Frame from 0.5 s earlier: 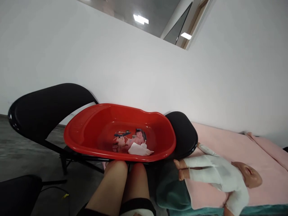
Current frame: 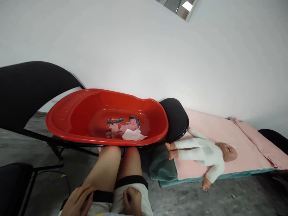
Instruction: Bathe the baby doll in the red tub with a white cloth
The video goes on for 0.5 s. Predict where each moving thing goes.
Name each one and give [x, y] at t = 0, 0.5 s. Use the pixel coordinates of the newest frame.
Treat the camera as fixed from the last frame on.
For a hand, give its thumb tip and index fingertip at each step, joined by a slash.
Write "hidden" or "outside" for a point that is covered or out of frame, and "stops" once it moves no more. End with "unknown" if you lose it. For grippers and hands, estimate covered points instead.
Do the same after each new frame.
left hand: [91, 197]/[97, 189] [160, 150]/[163, 149]
right hand: [122, 194]/[128, 198] [157, 186]/[155, 191]

